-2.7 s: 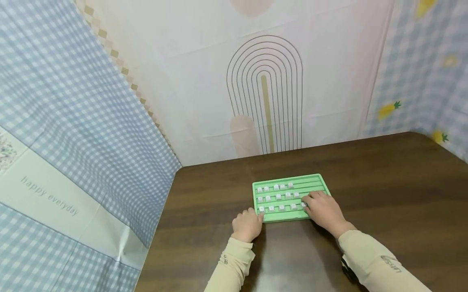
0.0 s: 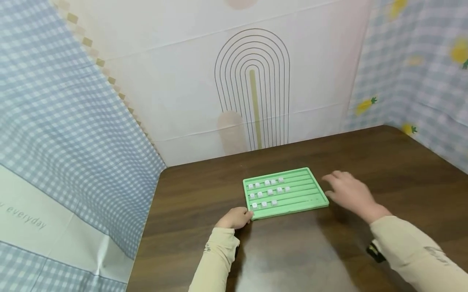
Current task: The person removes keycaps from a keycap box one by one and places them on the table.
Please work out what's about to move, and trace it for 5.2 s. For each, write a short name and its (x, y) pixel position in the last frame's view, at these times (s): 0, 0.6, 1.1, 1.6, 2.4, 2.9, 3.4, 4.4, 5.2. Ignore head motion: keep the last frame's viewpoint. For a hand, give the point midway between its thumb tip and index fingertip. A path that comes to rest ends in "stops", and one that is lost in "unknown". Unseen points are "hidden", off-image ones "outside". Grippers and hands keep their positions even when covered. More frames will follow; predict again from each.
white keycap: (274, 202) (312, 191) (350, 181) (356, 186) (367, 195) stops
white keycap: (264, 204) (264, 204) (264, 204) (264, 204) hidden hidden hidden (377, 196) (377, 196)
right hand: (325, 187) (275, 201) (346, 182) (342, 182) (267, 202) unknown

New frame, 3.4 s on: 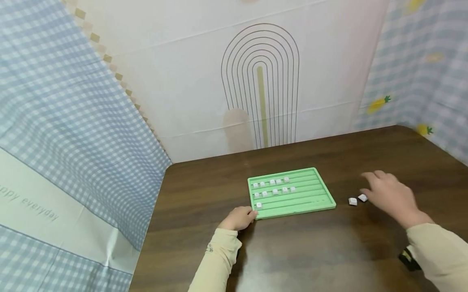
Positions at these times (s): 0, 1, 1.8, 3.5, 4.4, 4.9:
white keycap: (259, 205) (261, 197) hidden (344, 191) stops

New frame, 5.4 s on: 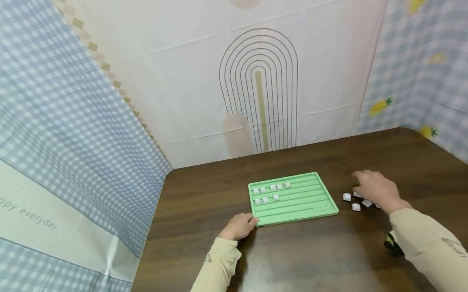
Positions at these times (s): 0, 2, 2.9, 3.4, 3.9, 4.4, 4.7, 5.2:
white keycap: (265, 200) (265, 200) (265, 199) (302, 198) (344, 197) (392, 197) stops
white keycap: (257, 200) (257, 200) (257, 200) (257, 200) (257, 200) (257, 200) (256, 200) (325, 174)

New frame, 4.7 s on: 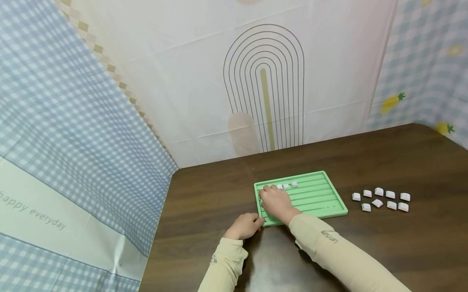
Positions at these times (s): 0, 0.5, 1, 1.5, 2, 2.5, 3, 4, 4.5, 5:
white keycap: (262, 200) (332, 174) (343, 181) (353, 188) stops
white keycap: (294, 184) (294, 184) (294, 184) (294, 184) (293, 184) hidden hidden (361, 186) stops
right hand: (263, 200) (330, 176) (338, 179) (292, 184) (295, 184) unknown

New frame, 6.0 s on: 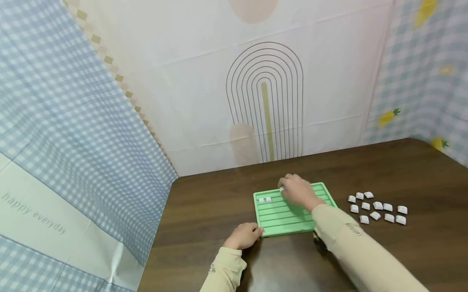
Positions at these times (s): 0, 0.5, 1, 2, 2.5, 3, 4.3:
white keycap: (282, 189) hidden hidden (381, 196) stops
white keycap: (268, 199) (268, 199) (268, 199) (274, 191) hidden hidden (394, 198)
white keycap: (261, 200) (261, 200) (261, 200) (261, 200) (261, 200) (261, 200) (310, 182)

